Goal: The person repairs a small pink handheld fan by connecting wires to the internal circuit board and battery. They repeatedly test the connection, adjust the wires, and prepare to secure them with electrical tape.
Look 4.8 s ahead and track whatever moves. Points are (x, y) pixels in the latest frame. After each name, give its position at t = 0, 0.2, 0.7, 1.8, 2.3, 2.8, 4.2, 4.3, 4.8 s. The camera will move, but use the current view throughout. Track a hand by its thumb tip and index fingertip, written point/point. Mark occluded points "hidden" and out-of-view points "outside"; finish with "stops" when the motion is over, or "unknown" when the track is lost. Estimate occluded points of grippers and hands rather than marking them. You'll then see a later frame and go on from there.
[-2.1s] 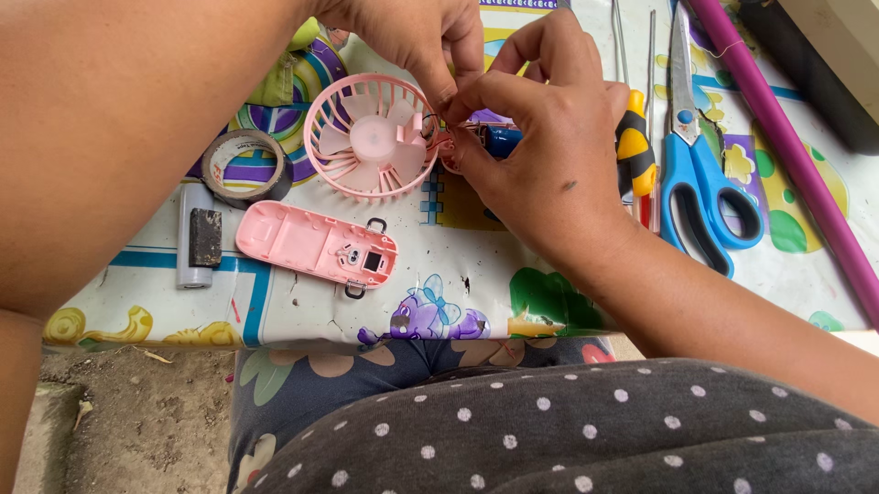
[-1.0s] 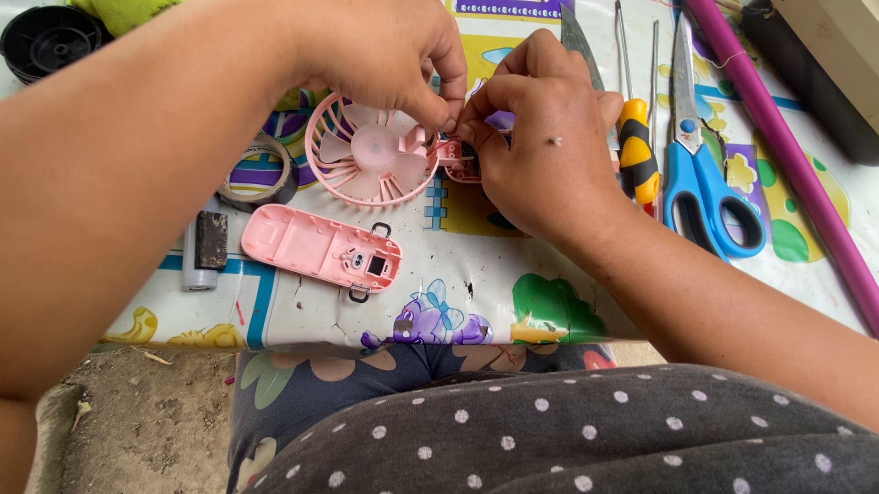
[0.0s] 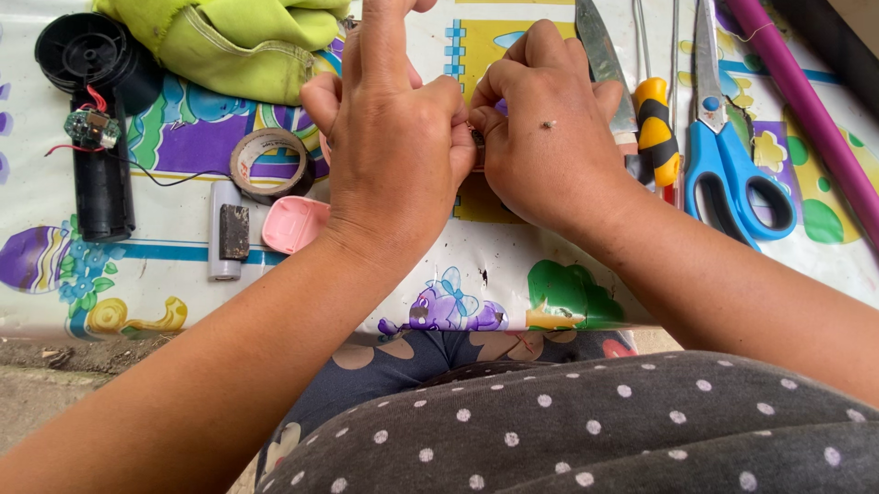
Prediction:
small pink handheld fan with exposed wires and battery: (478, 145) (479, 142) (459, 143) (456, 139) (456, 133) stops
left hand: (461, 131)/(453, 117) (462, 145)/(460, 131) (465, 147)/(463, 137) (447, 112)/(456, 102) (434, 117)/(445, 111) (429, 133)/(449, 109) (437, 137)/(456, 109) (434, 134)/(449, 111) (415, 139)/(434, 115)
right hand: (481, 115)/(482, 110) (483, 117)/(481, 109) (479, 114)/(471, 109) (485, 132)/(494, 112) (466, 153)/(484, 94) (468, 154)/(481, 84) (473, 162)/(475, 95) stops

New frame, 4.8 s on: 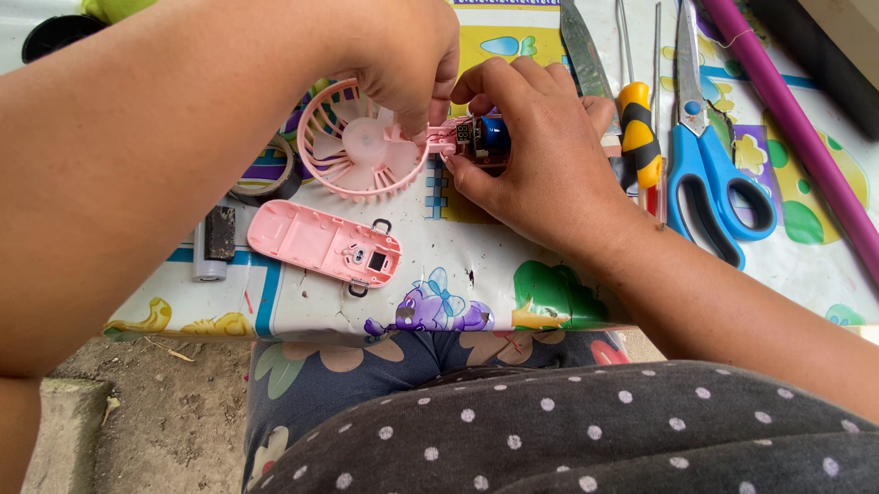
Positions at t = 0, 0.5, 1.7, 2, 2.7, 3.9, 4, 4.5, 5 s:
small pink handheld fan with exposed wires and battery: (439, 139) (439, 142) (444, 141) (443, 142) (443, 143) (444, 139) (443, 139) (455, 142) (464, 142)
left hand: (403, 147)/(422, 121) (426, 118)/(448, 97) (434, 150)/(434, 138) (433, 155)/(432, 142) (434, 154)/(434, 138) (430, 144)/(432, 130) (430, 142)/(432, 128) (434, 137)/(436, 132) (443, 139)/(437, 132)
right hand: (458, 167)/(464, 103) (454, 164)/(459, 104) (469, 122)/(453, 109) (465, 129)/(450, 114) (473, 136)/(452, 113) (482, 139)/(455, 114) (481, 141)/(450, 119) (476, 136)/(448, 113) (469, 130)/(446, 106)

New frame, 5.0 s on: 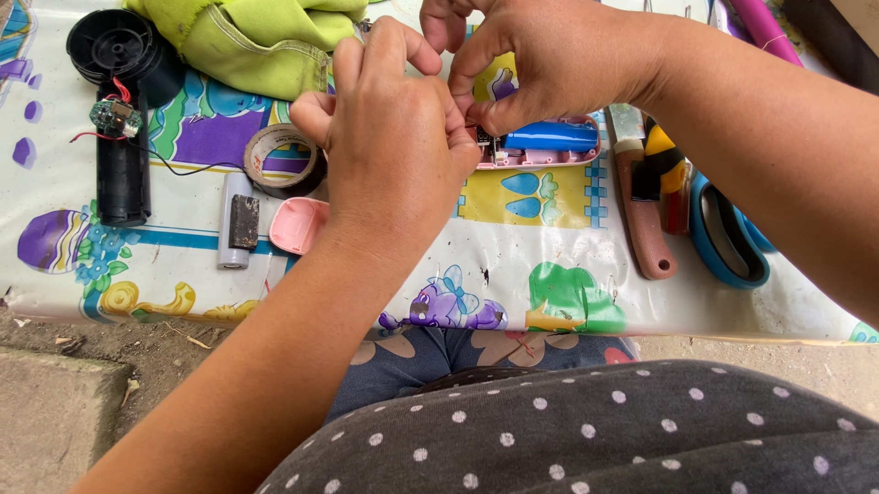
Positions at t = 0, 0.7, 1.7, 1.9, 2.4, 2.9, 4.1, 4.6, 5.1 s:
small pink handheld fan with exposed wires and battery: (481, 144) (466, 139) (456, 142) (454, 140) (448, 136) (442, 136) stops
left hand: (459, 141)/(454, 134) (453, 135)/(448, 124) (443, 130)/(445, 116) (443, 123)/(442, 112) (449, 118)/(450, 117) (445, 114)/(453, 111) (414, 90)/(422, 74) (436, 103)/(433, 103) (430, 126)/(435, 118)
right hand: (485, 132)/(463, 108) (487, 104)/(462, 89) (537, 100)/(516, 91) (531, 104)/(513, 96) (455, 145)/(466, 116) (459, 133)/(468, 119) (463, 109)/(474, 100) (455, 108)/(470, 100) (457, 113)/(465, 100)

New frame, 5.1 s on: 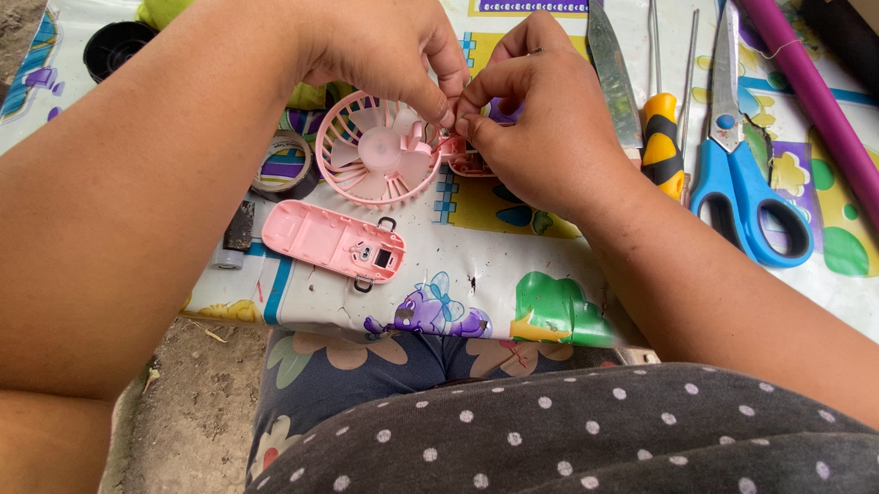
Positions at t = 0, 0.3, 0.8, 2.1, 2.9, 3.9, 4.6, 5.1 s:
small pink handheld fan with exposed wires and battery: (449, 147) (448, 144) (480, 155) (485, 147) (457, 145) (460, 144) (449, 143) (449, 140)
left hand: (437, 132)/(443, 124) (440, 130)/(438, 126) (460, 144)/(454, 134) (457, 150)/(462, 145) (453, 119)/(473, 111) (464, 127)/(453, 110) (450, 120)/(437, 106) (453, 117)/(457, 116)
right hand: (463, 119)/(471, 106) (466, 115)/(476, 105) (471, 113)/(479, 109) (480, 97)/(484, 97) (476, 171)/(494, 130) (480, 175)/(501, 138) (456, 145)/(464, 133) (462, 135)/(471, 125)

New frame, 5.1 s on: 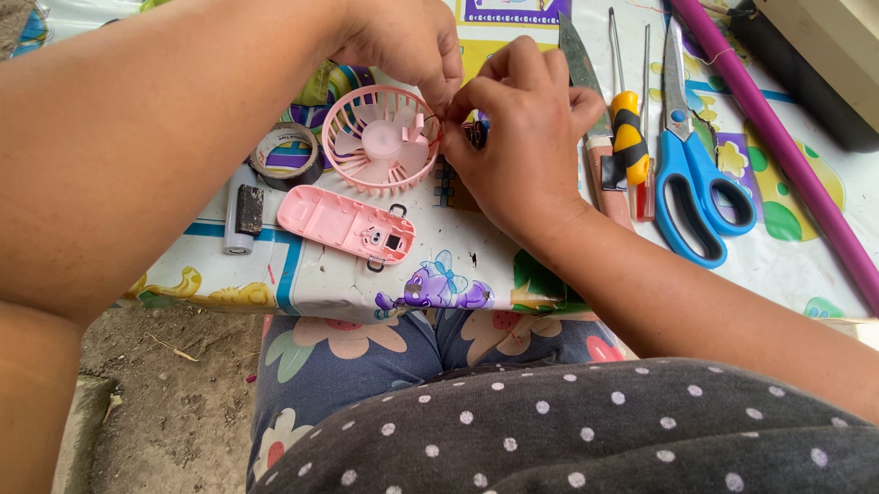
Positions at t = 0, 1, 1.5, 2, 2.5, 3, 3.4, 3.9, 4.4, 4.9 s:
left hand: (440, 119)/(444, 119) (433, 118)/(435, 123) (422, 122)/(435, 101) (426, 127)/(428, 110) (426, 117)/(442, 110) (431, 115)/(433, 98) (431, 117)/(438, 103) (425, 115)/(430, 102) (429, 108)/(433, 99) (430, 116)/(434, 110)
right hand: (451, 130)/(459, 120) (446, 131)/(460, 122) (461, 110)/(475, 105) (460, 111)/(472, 108) (460, 118)/(466, 115) stops

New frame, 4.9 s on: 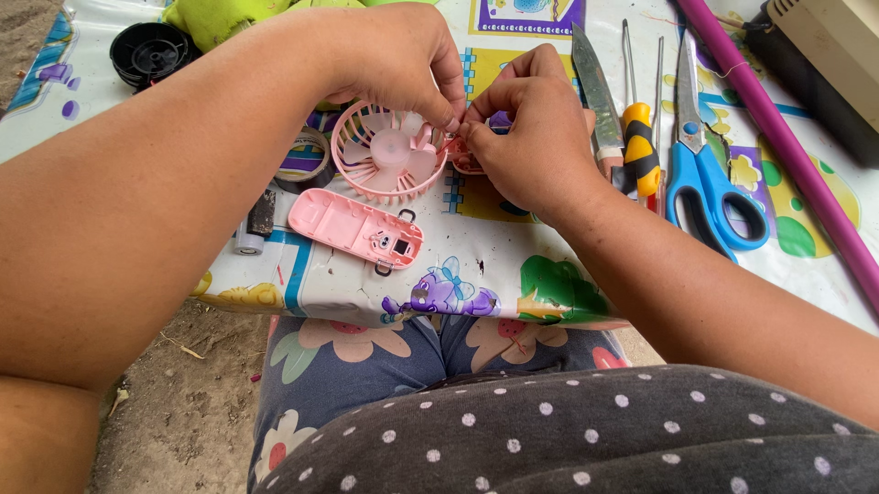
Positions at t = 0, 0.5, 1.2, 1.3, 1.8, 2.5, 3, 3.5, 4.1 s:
small pink handheld fan with exposed wires and battery: (453, 147) (454, 148) (463, 153) (462, 156) (461, 160) (469, 159) (462, 147) stops
left hand: (439, 127)/(444, 121) (438, 137)/(438, 124) (452, 149)/(447, 141) (450, 150)/(448, 140) (451, 149)/(449, 140) (456, 151)/(450, 145) (446, 141)/(449, 130) (453, 127)/(476, 122) (447, 132)/(453, 124)
right hand: (466, 128)/(479, 127) (474, 128)/(482, 130) (474, 126)/(479, 110) (472, 149)/(478, 128) (476, 146)/(477, 134) (469, 132)/(471, 127) (488, 105)/(474, 107) (504, 96)/(505, 73) (506, 98)/(501, 72)

